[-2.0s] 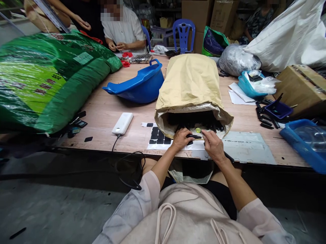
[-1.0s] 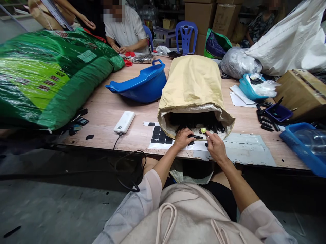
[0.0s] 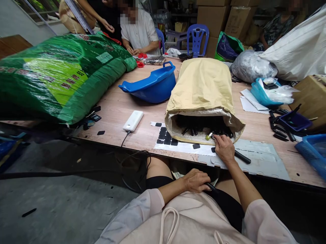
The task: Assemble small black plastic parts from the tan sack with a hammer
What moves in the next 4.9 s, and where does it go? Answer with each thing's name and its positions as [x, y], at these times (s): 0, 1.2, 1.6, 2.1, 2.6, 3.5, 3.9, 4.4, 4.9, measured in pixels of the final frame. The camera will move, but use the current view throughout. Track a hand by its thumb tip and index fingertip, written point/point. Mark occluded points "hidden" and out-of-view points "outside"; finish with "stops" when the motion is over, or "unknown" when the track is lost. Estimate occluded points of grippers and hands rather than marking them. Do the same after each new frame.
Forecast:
left hand: [210, 190]/[208, 184] [186, 129]/[185, 129] [204, 140]/[205, 137] [205, 145]/[206, 142] stops

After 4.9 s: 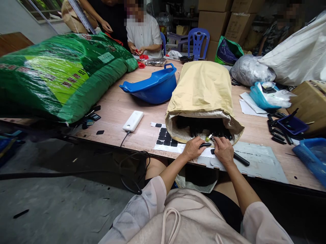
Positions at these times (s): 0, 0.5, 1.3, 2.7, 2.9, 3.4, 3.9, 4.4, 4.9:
small hammer with yellow head and black handle: [228, 151] [228, 151] [227, 151] [231, 154] [229, 154] [221, 157] [223, 156] [228, 153] [230, 152]
small black plastic part: [205, 145] [205, 145] [200, 180] hidden hidden hidden hidden hidden hidden
small black plastic part: hidden hidden hidden [200, 142] [201, 142] [200, 142] [201, 142] [201, 142] [207, 168]
left hand: [205, 147]/[205, 144] [205, 147]/[205, 144] [199, 182]/[201, 178] [197, 144]/[198, 141] [199, 144]/[199, 141] [200, 144]/[201, 141] [199, 143]/[201, 141] [200, 144]/[201, 141] [207, 170]/[206, 166]
right hand: [216, 142]/[213, 137] [216, 141]/[213, 137] [215, 142]/[213, 137] [221, 141]/[218, 136] [220, 143]/[216, 136] [210, 146]/[206, 139] [213, 146]/[209, 138] [217, 141]/[214, 136] [217, 142]/[215, 137]

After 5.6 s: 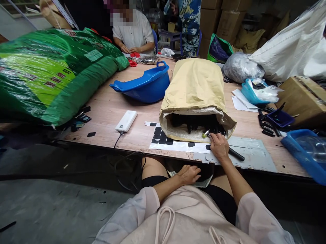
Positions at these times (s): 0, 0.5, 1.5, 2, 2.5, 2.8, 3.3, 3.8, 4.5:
small hammer with yellow head and black handle: [223, 146] [223, 146] [222, 148] [214, 149] [217, 151] [222, 148] stops
left hand: [200, 177]/[199, 174] [190, 127]/[189, 130] [194, 140]/[195, 137] [194, 140]/[195, 137] [194, 140]/[195, 137] [194, 140]/[195, 137] [194, 140]/[195, 137] [196, 139]/[195, 138] [198, 176]/[201, 172]
right hand: [212, 137]/[210, 133] [212, 138]/[210, 133] [211, 138]/[208, 132] [201, 139]/[199, 133] [205, 140]/[202, 134] [209, 136]/[207, 131] [208, 137]/[207, 134] stops

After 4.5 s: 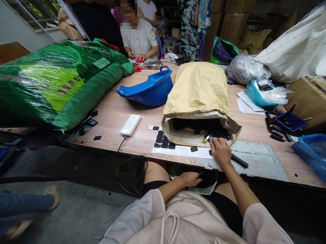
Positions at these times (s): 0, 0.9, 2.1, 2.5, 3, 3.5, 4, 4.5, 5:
small hammer with yellow head and black handle: [226, 152] [226, 153] [220, 155] [217, 157] [223, 155] [225, 152] stops
small black plastic part: hidden hidden [198, 142] [197, 142] [198, 142] [199, 142] [205, 184] hidden hidden
left hand: [202, 182]/[204, 177] [185, 125]/[183, 124] [200, 144]/[199, 142] [200, 145]/[199, 142] [199, 144]/[199, 142] [199, 144]/[199, 141] [205, 187]/[205, 183] [206, 170]/[206, 170] [183, 132]/[183, 127]
right hand: [212, 142]/[211, 140] [212, 142]/[211, 140] [207, 143]/[204, 138] [205, 144]/[201, 138] [211, 142]/[208, 137] stops

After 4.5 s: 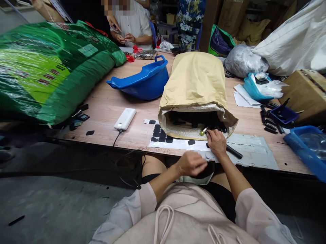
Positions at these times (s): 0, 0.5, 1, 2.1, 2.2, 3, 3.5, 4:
small hammer with yellow head and black handle: [221, 144] [221, 143] [221, 144] [222, 144] [218, 144] [214, 147] [222, 143] [224, 141]
left hand: [203, 162]/[203, 162] [180, 126]/[180, 121] [184, 127]/[185, 125] [195, 139]/[195, 136] [195, 138]/[195, 136] [196, 138]/[195, 136] [196, 139]/[196, 136] [199, 145]/[198, 142]
right hand: [208, 134]/[207, 131] [208, 134]/[207, 131] [208, 134]/[207, 131] [210, 131]/[207, 128] [207, 133]/[204, 129] [201, 137]/[198, 133] [209, 132]/[206, 129] [210, 133]/[208, 130]

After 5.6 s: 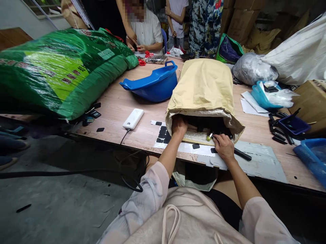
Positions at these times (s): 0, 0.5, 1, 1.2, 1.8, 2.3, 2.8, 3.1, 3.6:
small hammer with yellow head and black handle: [229, 148] [229, 147] [229, 147] [229, 147] [222, 149] [217, 150] [216, 153] [221, 153] [229, 150]
right hand: [215, 138]/[213, 136] [215, 138]/[213, 136] [215, 138]/[213, 136] [215, 138]/[213, 135] [209, 138]/[206, 133] [206, 138]/[203, 134] [204, 140]/[201, 136] [209, 141]/[206, 136] [214, 138]/[211, 134]

